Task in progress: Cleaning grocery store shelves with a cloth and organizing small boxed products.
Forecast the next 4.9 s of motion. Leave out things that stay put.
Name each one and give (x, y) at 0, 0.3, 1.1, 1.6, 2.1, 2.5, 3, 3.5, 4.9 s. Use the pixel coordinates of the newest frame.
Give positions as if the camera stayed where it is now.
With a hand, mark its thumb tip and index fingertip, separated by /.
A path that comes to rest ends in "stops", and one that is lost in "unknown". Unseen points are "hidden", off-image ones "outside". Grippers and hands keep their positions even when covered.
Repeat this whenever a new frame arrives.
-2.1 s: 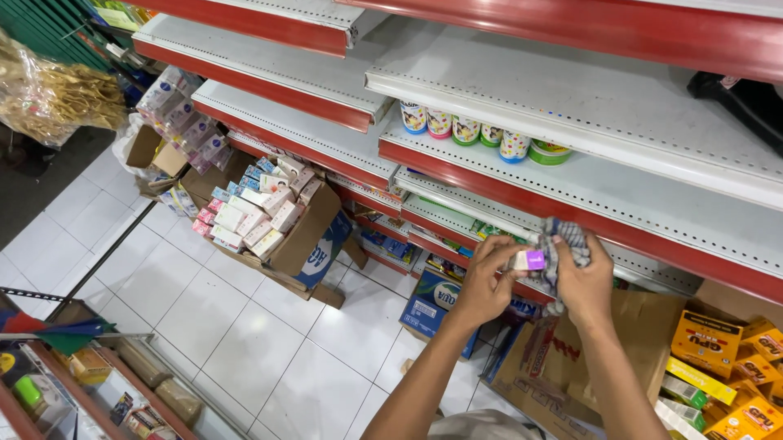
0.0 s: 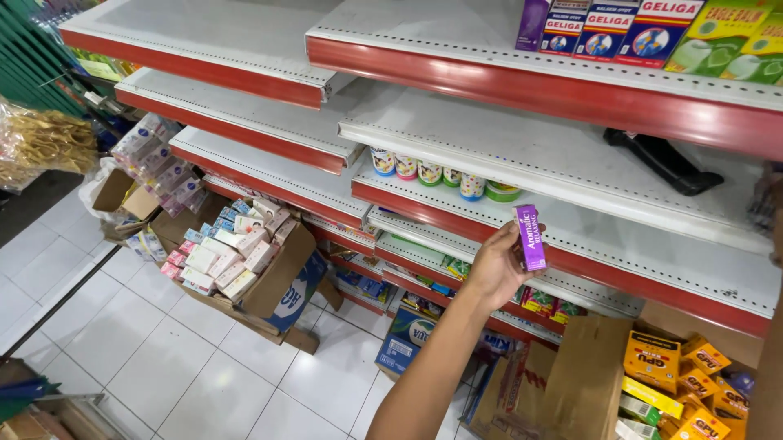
small purple and white box: (530, 237) (542, 240) (483, 238) (469, 234) (469, 238) (476, 232) (478, 231) (497, 224) (572, 8)
black barcode scanner: (661, 159) (661, 159) (611, 165) (537, 285) (516, 306) (517, 310) (517, 311) (661, 196) (672, 158)
left hand: (517, 225)/(531, 222) (525, 221)/(549, 221) (478, 234)/(479, 225) (465, 237)/(463, 222) (470, 239)/(469, 214) (476, 236)/(475, 210) (478, 236)/(478, 210) (495, 232)/(493, 200) (558, 39)/(542, 26)

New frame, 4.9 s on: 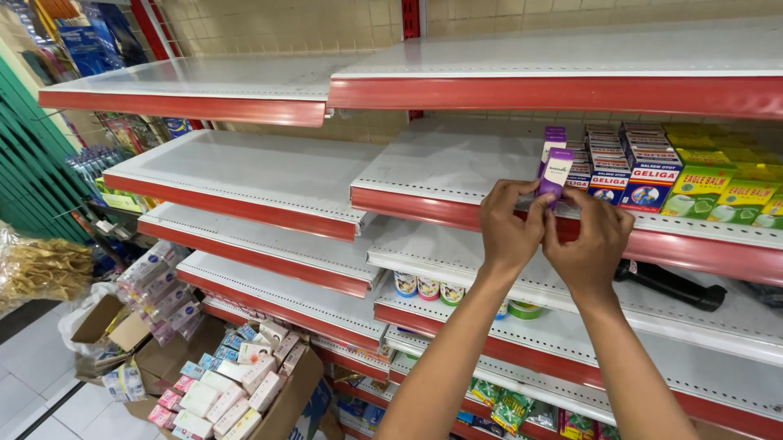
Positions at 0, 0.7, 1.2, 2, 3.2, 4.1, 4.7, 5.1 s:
left hand: (550, 195)/(536, 187) (535, 202)/(532, 185) (536, 201)/(530, 187) (536, 197)/(531, 192) (512, 134)/(546, 150) (519, 132)/(557, 150) (533, 263)/(520, 225) outside
right hand: (549, 212)/(566, 195) (549, 207)/(554, 208) (548, 213)/(553, 211) (547, 213)/(550, 210) (542, 213)/(548, 207) (546, 212)/(552, 206) (561, 282)/(570, 265) outside

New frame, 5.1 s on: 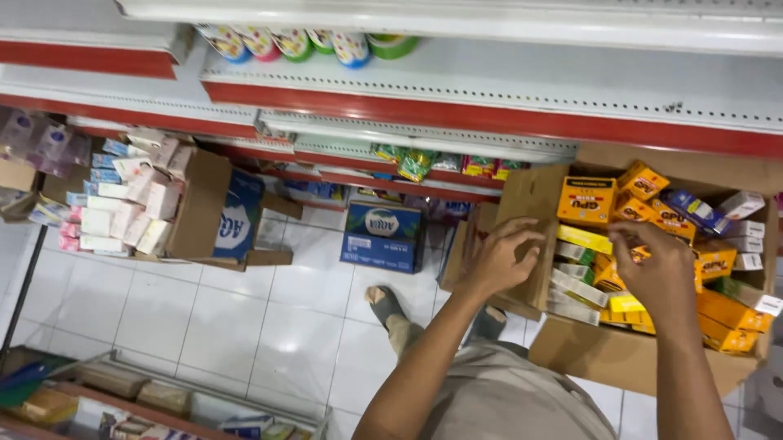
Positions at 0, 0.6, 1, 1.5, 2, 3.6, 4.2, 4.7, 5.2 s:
grey checked cloth: hidden hidden hidden hidden hidden outside (403, 208) (410, 224) (419, 209)
small yellow and white box: (579, 288) (579, 288) (606, 269) (573, 264) (581, 263) (385, 168) (381, 208) (393, 216) (390, 225)
small green and white box: hidden hidden hidden (617, 275) (648, 289) (567, 338) hidden hidden hidden
left hand: (535, 246)/(539, 232) (572, 287)/(569, 260) (601, 281)/(593, 245) (577, 263)/(559, 248) (571, 251)/(553, 241) (361, 160)/(373, 132) (364, 201)/(369, 167) (376, 213)/(385, 183) (375, 214)/(385, 190)
right hand: (606, 239)/(608, 228) (622, 306)/(628, 291) (626, 309)/(632, 288) (590, 289)/(603, 271) (661, 296)/(678, 290) (734, 4)/outside (385, 227)/(379, 210) (400, 252)/(379, 240) (400, 242)/(385, 230)

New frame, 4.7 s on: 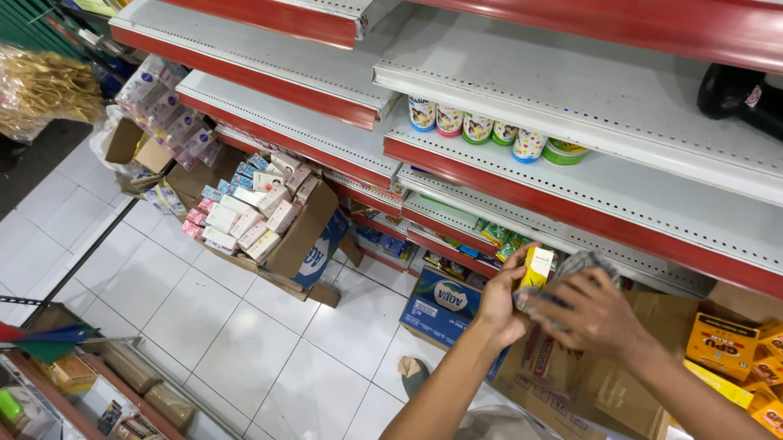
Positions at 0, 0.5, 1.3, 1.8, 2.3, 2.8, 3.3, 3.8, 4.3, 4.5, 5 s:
grey checked cloth: (565, 284) (572, 273) (568, 264) (588, 239) (574, 246) (571, 244) (553, 267) (548, 273) (550, 287) (568, 285) (554, 287)
small yellow and white box: (536, 273) (533, 280) (525, 270) (522, 267) (521, 269) (518, 266) (513, 260) (513, 258) (516, 268) (511, 265) (518, 271)
left hand: (523, 266)/(537, 241) (523, 266)/(538, 247) (506, 249)/(530, 242) (515, 245)/(530, 230) (517, 251)/(530, 235) (508, 244)/(528, 231) (502, 237)/(525, 224) (503, 237)/(528, 231) (507, 242)/(527, 244) (502, 237)/(524, 227) (507, 243)/(529, 237)
right hand: (544, 307)/(530, 290) (540, 299)/(533, 283) (533, 297)/(525, 283) (547, 253)/(546, 238) (538, 273)/(532, 256) (537, 264)/(534, 248) (522, 293)/(519, 281) (521, 299)/(517, 285) (522, 312)/(518, 299) (538, 306)/(537, 295) (524, 312)/(518, 297)

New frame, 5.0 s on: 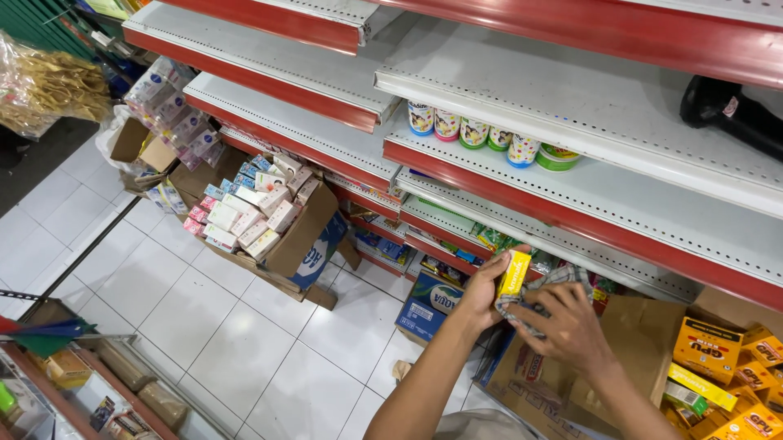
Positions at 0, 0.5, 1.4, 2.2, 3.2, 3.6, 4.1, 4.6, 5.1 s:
grey checked cloth: (548, 293) (555, 276) (557, 275) (543, 306) (570, 282) (578, 277) (713, 235) outside hidden
black barcode scanner: (730, 111) (730, 111) (730, 111) (730, 111) (730, 111) (730, 111) (730, 111) (730, 111) (724, 83)
small yellow and white box: (514, 277) (513, 280) (517, 258) (511, 263) (521, 265) (526, 264) (534, 252) (578, 231) (548, 232)
left hand: (503, 250)/(524, 244) (505, 250)/(528, 243) (521, 269)/(527, 247) (510, 244)/(499, 222) (511, 257)/(522, 262) (522, 256)/(532, 262) (519, 235)/(532, 239) (570, 209)/(593, 201) (533, 220)/(550, 218)
right hand: (518, 317)/(512, 303) (517, 303)/(515, 291) (533, 282)/(535, 263) (527, 303)/(528, 288) (526, 285)/(538, 270) (537, 289)/(548, 273) (672, 250)/(688, 244) outside (706, 124)/(760, 83)

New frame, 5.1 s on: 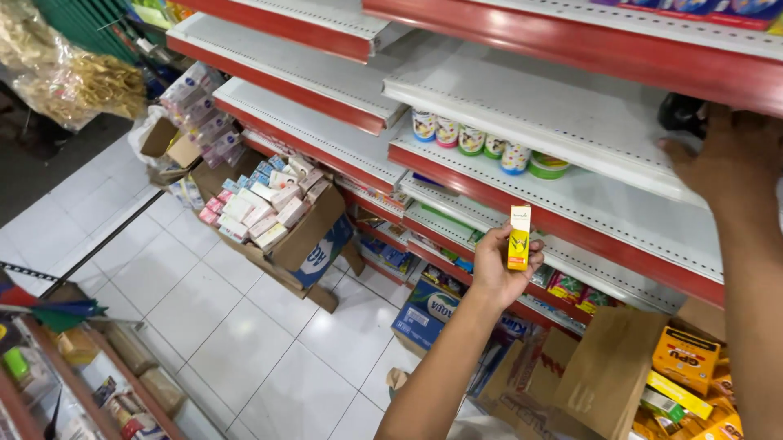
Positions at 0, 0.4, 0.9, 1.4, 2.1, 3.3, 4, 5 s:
black barcode scanner: (685, 114) (689, 148) (509, 288) (507, 288) (514, 287) (711, 165) stops
small yellow and white box: (519, 237) (480, 235) (482, 206) (488, 208) (490, 207) (572, 63) outside outside
left hand: (506, 225)/(521, 224) (469, 226)/(485, 212) (468, 197)/(482, 186) (475, 198)/(490, 188) (474, 197)/(491, 186) (574, 86)/(562, 39) outside (599, 7)/outside
right hand: (670, 150)/(717, 116) (672, 182)/(691, 166) (494, 313)/(497, 304) (493, 312)/(493, 310) (497, 313)/(502, 307) (559, 122)/(590, 97) (589, 53)/(617, 32) (580, 50)/(606, 19)

